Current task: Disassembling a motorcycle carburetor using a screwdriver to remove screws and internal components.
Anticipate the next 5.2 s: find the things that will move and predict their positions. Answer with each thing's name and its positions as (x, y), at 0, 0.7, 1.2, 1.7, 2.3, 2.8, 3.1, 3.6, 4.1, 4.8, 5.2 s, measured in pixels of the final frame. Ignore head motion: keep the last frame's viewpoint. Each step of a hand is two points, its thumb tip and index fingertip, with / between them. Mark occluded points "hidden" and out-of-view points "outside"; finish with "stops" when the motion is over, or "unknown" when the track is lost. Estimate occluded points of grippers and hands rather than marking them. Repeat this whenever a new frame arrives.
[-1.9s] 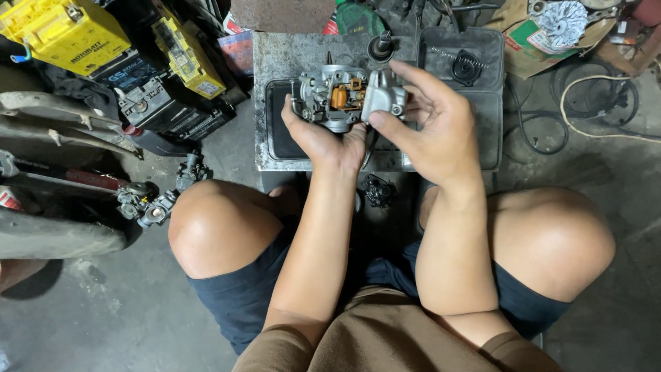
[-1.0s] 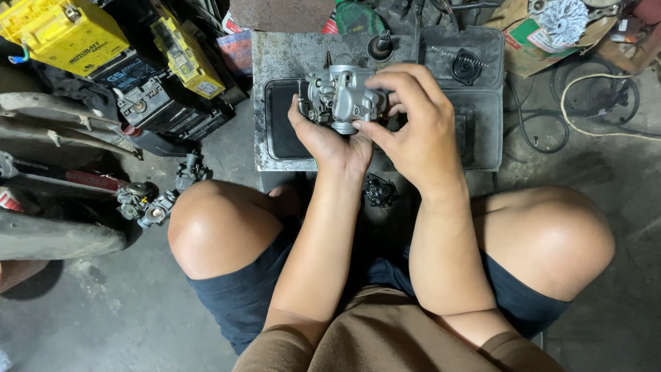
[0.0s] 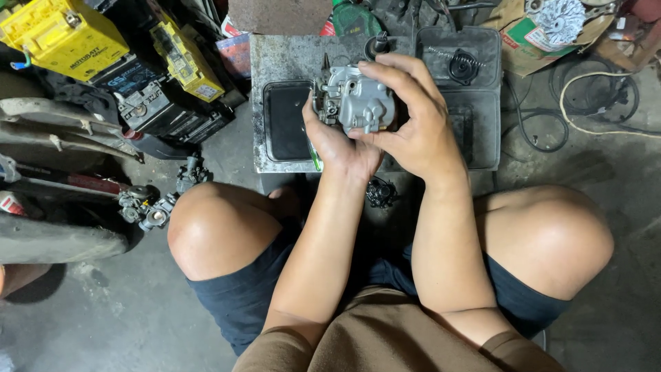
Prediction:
metal carburetor body: (343, 98) (356, 86) (374, 91) (371, 91) (348, 90) (352, 91) stops
silver carburetor float bowl cover: (368, 103) (384, 94) (385, 100) (391, 94) (358, 78) (362, 78) stops
left hand: (313, 91)/(351, 73) (322, 73)/(362, 66) (339, 70)/(369, 61) (395, 107)/(367, 53) (355, 78)/(331, 53) (358, 80)/(336, 52) (359, 81)/(338, 54) (361, 82)/(342, 54) stops
right hand: (348, 133)/(364, 67) (360, 115)/(383, 58) (364, 123)/(390, 66) (382, 115)/(398, 59) (397, 124)/(406, 116) (387, 142)/(388, 136) (386, 148)/(392, 137) (393, 150)/(412, 126) (401, 116)/(399, 129) (415, 130)/(394, 132) (394, 134)/(399, 136)

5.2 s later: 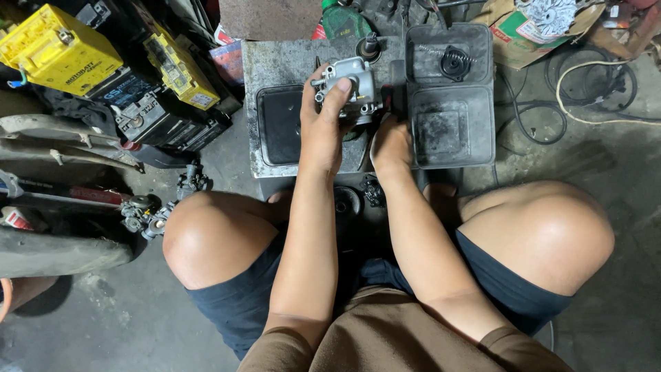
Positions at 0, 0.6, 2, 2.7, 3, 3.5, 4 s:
metal carburetor body: (345, 94) (345, 94) (339, 94) (335, 93) (333, 92) (331, 92) (340, 92)
silver carburetor float bowl cover: (352, 82) (352, 82) (345, 79) (342, 77) (341, 77) (339, 77) (349, 81)
small metal screw: hidden hidden (383, 98) (357, 104) (354, 103) hidden hidden
left hand: (346, 82)/(330, 63) (345, 83)/(330, 63) (336, 80)/(326, 68) (339, 79)/(323, 73) (336, 78)/(320, 74) (335, 79)/(317, 73) (345, 84)/(312, 67)
right hand: (389, 134)/(395, 136) (386, 133)/(392, 123) (382, 102)/(391, 86) (357, 100)/(365, 103) (357, 103)/(356, 97) (376, 90)/(378, 82) (372, 125)/(379, 131)

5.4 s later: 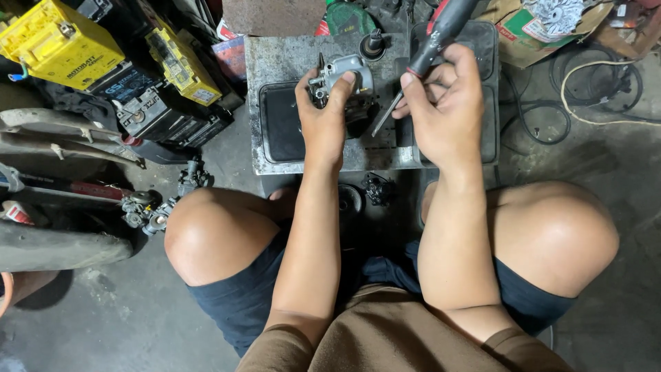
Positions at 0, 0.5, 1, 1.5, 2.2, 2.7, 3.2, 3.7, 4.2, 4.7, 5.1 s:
metal carburetor body: (342, 89) (342, 89) (371, 117) (383, 125) (373, 117) (371, 115) (362, 111) (371, 119) (382, 126) (386, 122) (371, 107)
silver carburetor float bowl cover: (350, 77) (350, 77) (385, 118) (395, 131) (386, 123) (384, 120) (374, 118) (381, 128) (394, 134) (399, 131) (388, 110)
black and red screwdriver handle: (444, 29) (408, 36) (392, 50) (376, 83) (367, 78) (361, 74) (352, 72) (364, 81) (377, 85) (397, 78) (506, 28)
steel screwdriver shaft: (387, 114) (390, 124) hidden hidden (467, 65) (456, 65) (425, 82) (429, 98) (421, 102) hidden hidden
left hand: (347, 79)/(319, 70) (347, 79)/(319, 68) (382, 121)/(356, 45) (396, 137)/(382, 61) (383, 128)/(367, 58) (381, 127)/(361, 54) (372, 124)/(352, 54) (378, 134)/(368, 67) (394, 142)/(386, 73) (398, 136)/(392, 70) (388, 103)/(363, 70)
right hand: (406, 76)/(428, 58) (393, 90)/(396, 67) (429, 87)/(422, 64) (426, 105)/(407, 83) (475, 64)/(478, 54) (462, 63)/(468, 55) (432, 78)/(445, 83) (443, 98)/(436, 97) (428, 104)/(422, 100) (431, 101)/(414, 74) (476, 62)/(460, 66)

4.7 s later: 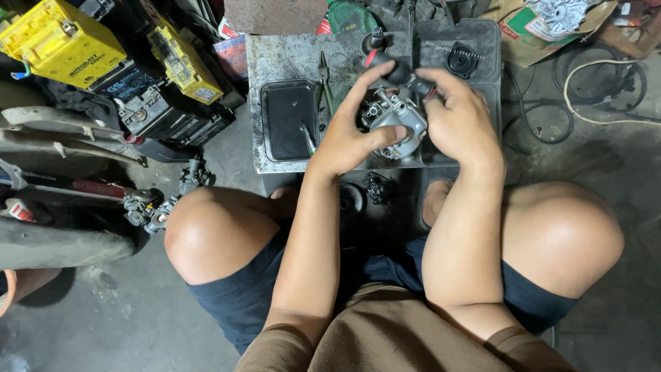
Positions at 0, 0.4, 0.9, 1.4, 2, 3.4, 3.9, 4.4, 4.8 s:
metal carburetor body: (388, 119) (373, 104) (367, 96) (366, 94) stops
silver carburetor float bowl cover: (401, 128) (390, 107) (383, 87) (380, 86) stops
black and red screwdriver handle: (400, 74) (510, 23) (481, 52) (472, 54) (447, 46) (433, 69) (445, 73) (436, 85) (434, 88)
left hand: (400, 133)/(394, 66) (391, 100)/(365, 66) (385, 86)/(361, 89) (383, 85)/(359, 89) (379, 84)/(354, 81) (381, 87)/(357, 87) (382, 89)/(355, 87) (377, 87)/(350, 88) (374, 87)/(348, 88)
right hand: (434, 98)/(417, 71) (480, 58)/(463, 62) (435, 93)/(415, 89) (427, 94)/(410, 89) (422, 91)/(397, 71) (417, 111)/(474, 35) (415, 102)/(483, 27) (422, 112)/(456, 63) (439, 109)/(464, 73)

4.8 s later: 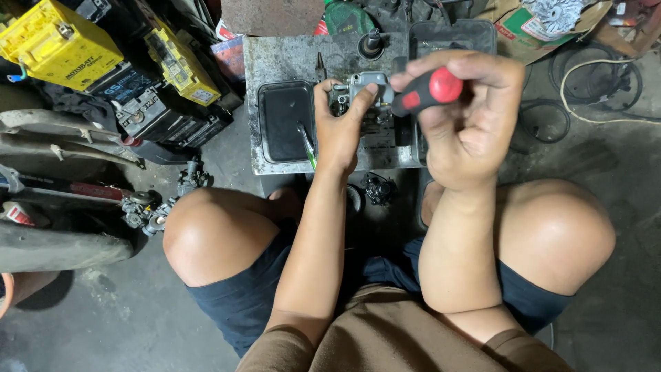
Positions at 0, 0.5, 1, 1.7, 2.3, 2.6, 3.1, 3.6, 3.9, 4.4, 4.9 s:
black and red screwdriver handle: (428, 91) (432, 91) (434, 100) (461, 114) (466, 116) (453, 107) (451, 104) (435, 101) (443, 116) (442, 109) (432, 100)
right hand: (433, 112)/(457, 75) (458, 102)/(448, 66) (458, 114)/(422, 74) (436, 129)/(475, 96) (434, 140)/(481, 96) (459, 122)/(447, 85) (473, 120)/(444, 77) (450, 113)/(428, 79) (409, 129)/(451, 99) (412, 122)/(449, 92) (407, 115)/(451, 77)

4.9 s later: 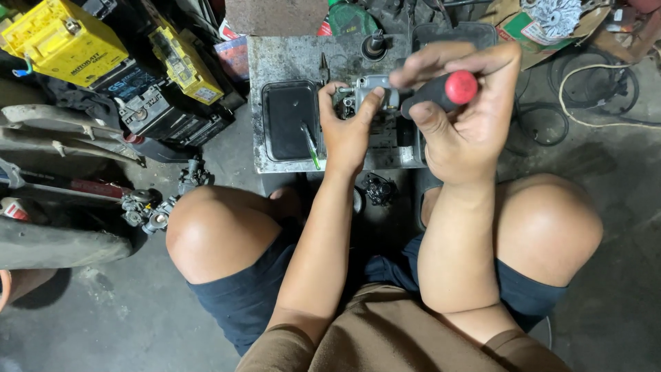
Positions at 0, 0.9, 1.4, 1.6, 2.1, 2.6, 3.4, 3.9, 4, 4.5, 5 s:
metal carburetor body: (364, 100) (350, 97) (342, 95) (340, 94) (332, 94) (329, 90) (350, 96) (362, 102) (363, 102) (368, 104) (371, 106)
silver carburetor float bowl cover: (376, 91) (362, 87) (353, 85) (352, 84) (344, 81) (341, 78) (363, 98) (374, 108) (375, 109) (380, 112) (382, 115)
black and red screwdriver handle: (441, 95) (430, 77) (431, 105) (438, 109) (435, 92) (374, 95) (443, 81) (433, 79) (434, 79) (428, 81) (428, 66)
left hand: (375, 91)/(348, 92) (361, 88)/(338, 90) (353, 86)/(331, 91) (352, 85)/(330, 88) (341, 80)/(320, 89) (341, 77)/(317, 87) (381, 103)/(344, 81) (395, 114)/(359, 82) (397, 115)/(360, 84) (399, 121)/(364, 86) (400, 127)/(367, 89)
right hand: (417, 109)/(459, 73) (423, 95)/(429, 37) (374, 116)/(407, 85) (367, 102)/(370, 100) (369, 93)/(381, 97) (363, 103)/(384, 121) (384, 86)/(388, 82) (388, 94)/(392, 91) (391, 95)/(393, 91) (396, 104)/(398, 100) (395, 103)/(405, 100)

